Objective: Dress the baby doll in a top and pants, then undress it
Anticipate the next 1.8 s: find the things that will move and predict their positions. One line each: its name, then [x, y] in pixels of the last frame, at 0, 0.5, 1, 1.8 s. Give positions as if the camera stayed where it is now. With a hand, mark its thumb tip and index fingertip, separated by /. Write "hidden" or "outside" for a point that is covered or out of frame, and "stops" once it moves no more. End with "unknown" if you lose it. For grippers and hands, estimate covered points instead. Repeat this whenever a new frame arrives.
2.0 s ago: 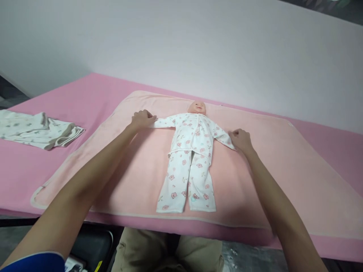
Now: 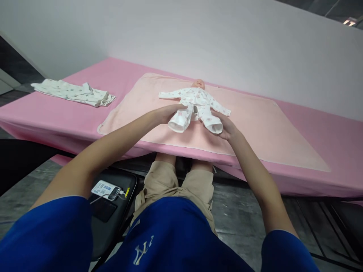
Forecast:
baby doll in white floral pajamas: [196, 104] [194, 109] [192, 110] [192, 113]
left hand: [189, 107]/[190, 111] [184, 132]/[183, 133] [179, 142]/[175, 139] [194, 168]/[193, 167]
right hand: [210, 113]/[204, 112] [207, 136]/[204, 135] [201, 149]/[205, 150] [197, 168]/[198, 166]

